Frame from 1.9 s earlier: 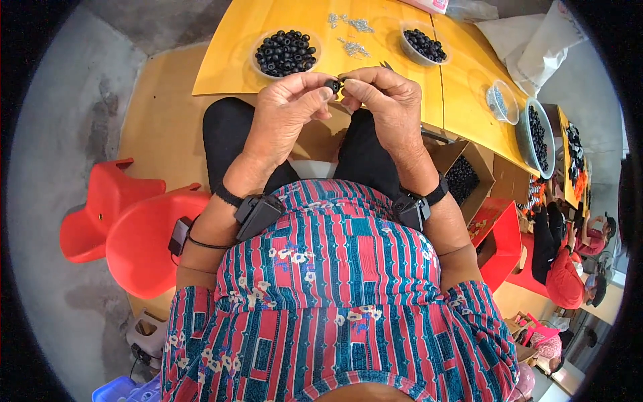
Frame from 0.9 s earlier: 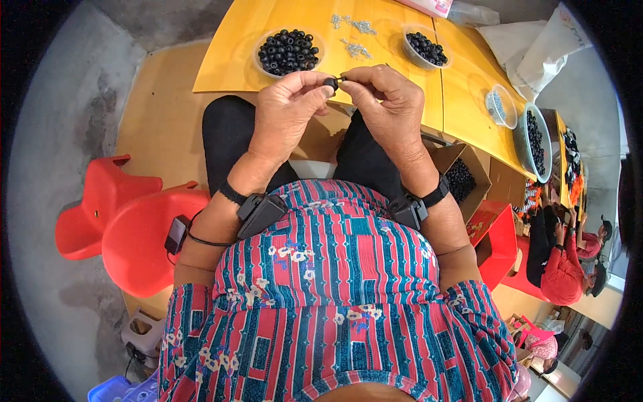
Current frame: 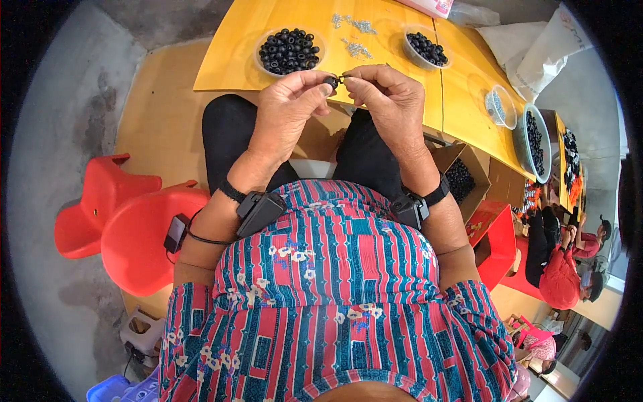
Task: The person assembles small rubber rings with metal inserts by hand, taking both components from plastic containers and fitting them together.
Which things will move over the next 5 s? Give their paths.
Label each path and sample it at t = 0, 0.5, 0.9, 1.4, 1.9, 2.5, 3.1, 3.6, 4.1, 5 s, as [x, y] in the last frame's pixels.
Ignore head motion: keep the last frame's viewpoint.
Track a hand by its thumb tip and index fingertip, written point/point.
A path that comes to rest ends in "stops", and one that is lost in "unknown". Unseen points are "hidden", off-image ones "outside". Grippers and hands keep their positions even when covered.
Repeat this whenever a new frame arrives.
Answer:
black round bead-shaped ring: [331, 82] [332, 83] [331, 84] [331, 84] [326, 80] [330, 81] [331, 90] [329, 98] [332, 92] [335, 92]
left hand: [327, 88]/[330, 79] [328, 90]/[331, 77] [328, 89]/[332, 81] [329, 89]/[332, 81] [323, 84]/[328, 75] [327, 89]/[330, 76] [335, 97]/[341, 85] [334, 101]/[337, 96] [337, 94]/[341, 90] [330, 97]/[332, 94]
right hand: [352, 81]/[351, 80] [350, 84]/[351, 81] [350, 84]/[351, 78] [348, 85]/[347, 79] [343, 81]/[339, 79] [345, 77]/[328, 66] [335, 98]/[330, 81] [333, 105]/[331, 91] [337, 97]/[333, 82] [349, 87]/[334, 85]

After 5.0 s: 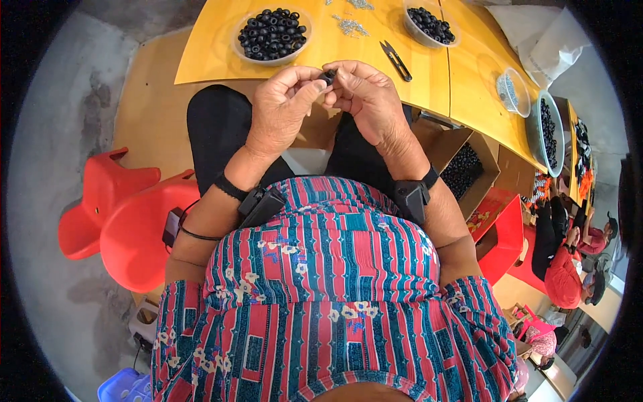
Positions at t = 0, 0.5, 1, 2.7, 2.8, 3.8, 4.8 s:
right hand: [342, 72]/[326, 70] [334, 72]/[328, 74] [336, 78]/[331, 74] [338, 75]/[333, 71] [337, 75]/[333, 72] [336, 72]/[340, 74] [339, 68]/[320, 56]

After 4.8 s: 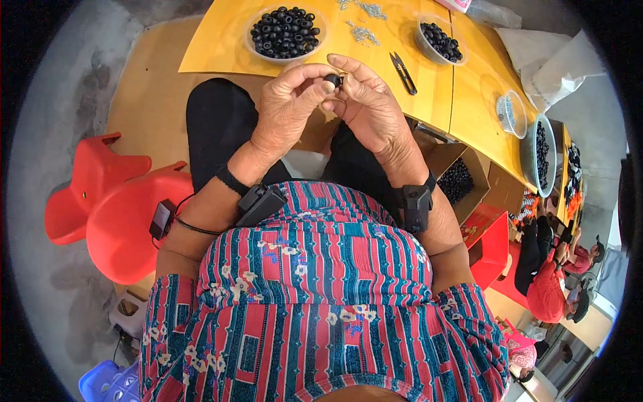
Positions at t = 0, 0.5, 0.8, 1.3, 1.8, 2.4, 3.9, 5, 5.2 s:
black round bead-shaped ring: [332, 80] [329, 85] [329, 90] [318, 95] [329, 85] [381, 58] hidden hidden hidden
left hand: [330, 85]/[331, 76] [334, 93]/[337, 75] [344, 96]/[340, 81] [329, 96]/[327, 92] [323, 93]/[325, 79] [314, 102]/[320, 92] [312, 127]/[320, 119] [301, 100]/[312, 90] [296, 110]/[306, 104]
right hand: [349, 77]/[331, 61] [338, 83]/[332, 58] [335, 96]/[332, 65] [325, 99]/[318, 74] [339, 81]/[325, 73] [380, 67]/[380, 52] [322, 48]/[311, 44] [321, 110]/[320, 100] [354, 92]/[356, 81]

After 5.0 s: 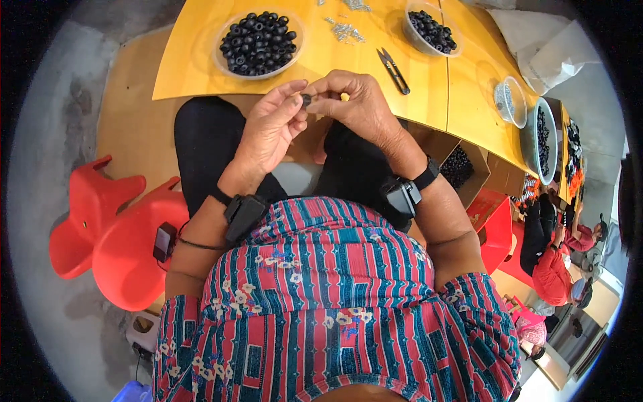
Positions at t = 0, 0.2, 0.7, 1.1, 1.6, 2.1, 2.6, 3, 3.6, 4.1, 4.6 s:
black round bead-shaped ring: [305, 100] [300, 110] [304, 120] [305, 117] [309, 102] [311, 86] [309, 85] [315, 91] [314, 90] [313, 104] [323, 120]
small metal spring: hidden hidden hidden hidden hidden [327, 73] [320, 81] [318, 90] [316, 90] [314, 102] [324, 119]
left hand: [294, 97]/[303, 85] [290, 107]/[299, 99] [295, 118]/[304, 111] [295, 114]/[305, 108] [296, 100]/[306, 93] [299, 84]/[311, 79] [296, 81]/[306, 80] [306, 88]/[313, 86] [301, 87]/[311, 80] [302, 101]/[310, 89] [312, 118]/[318, 104]
right hand: [314, 105]/[311, 95] [345, 84]/[346, 73] [362, 62]/[364, 50] [359, 62]/[358, 60] [360, 64]/[359, 59] [338, 74]/[340, 65] [329, 86]/[327, 74] [328, 90]/[328, 79] [318, 101]/[314, 83] [318, 110]/[313, 98] [314, 60]/[305, 61]

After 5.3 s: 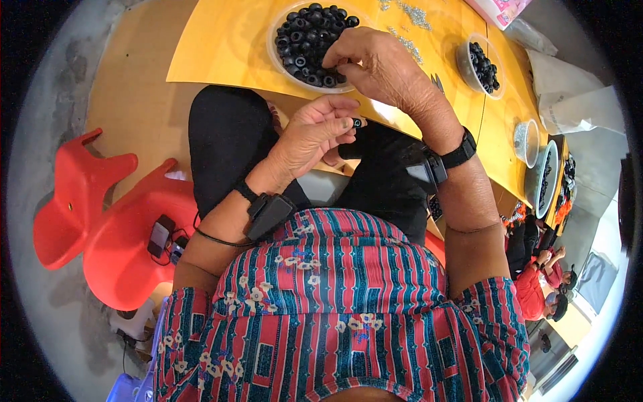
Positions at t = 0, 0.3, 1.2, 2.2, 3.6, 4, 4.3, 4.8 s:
black round bead-shaped ring: [357, 123] [354, 120] [347, 116] [357, 121] hidden [354, 115] [355, 112] [348, 110]
small metal spring: [358, 124] [355, 121] hidden hidden hidden hidden hidden [349, 111]
left hand: [347, 120]/[354, 104] [344, 117]/[349, 100] [339, 113]/[343, 96] [350, 119]/[355, 101] [343, 112]/[347, 101] [343, 110]/[346, 102] [345, 111]/[350, 98] [338, 108]/[342, 95]
right hand: [346, 64]/[334, 61] [323, 74]/[312, 62] [307, 69]/[305, 58] [328, 64]/[323, 60] [316, 79]/[321, 67] [314, 79]/[323, 65] [318, 84]/[329, 68] [330, 94]/[332, 79]

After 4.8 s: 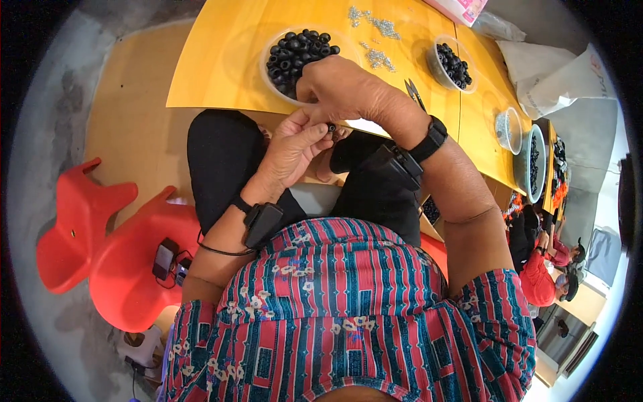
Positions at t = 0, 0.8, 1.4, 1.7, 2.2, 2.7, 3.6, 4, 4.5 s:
black round bead-shaped ring: [331, 128] [327, 123] [325, 123] [318, 122] [330, 118] [327, 112] [323, 115] [326, 117] [327, 119]
small metal spring: [332, 128] [328, 123] [326, 123] [319, 122] [331, 118] [328, 113] [325, 115] [328, 117] hidden
small black plunger insert: hidden hidden hidden [342, 91] [353, 108] [345, 112] [338, 113] stops
left hand: [321, 126]/[324, 114] [316, 122]/[320, 106] [316, 121]/[319, 107] [307, 123]/[311, 112] [317, 117]/[323, 108] [310, 113]/[319, 103] [308, 115]/[313, 104] [311, 116]/[317, 104] [314, 118]/[318, 105]
right hand: [313, 114]/[313, 99] [318, 112]/[315, 96] [324, 98]/[323, 89] [345, 97]/[342, 85] [359, 113]/[355, 97] [351, 116]/[348, 103] [345, 116]/[346, 102] stops

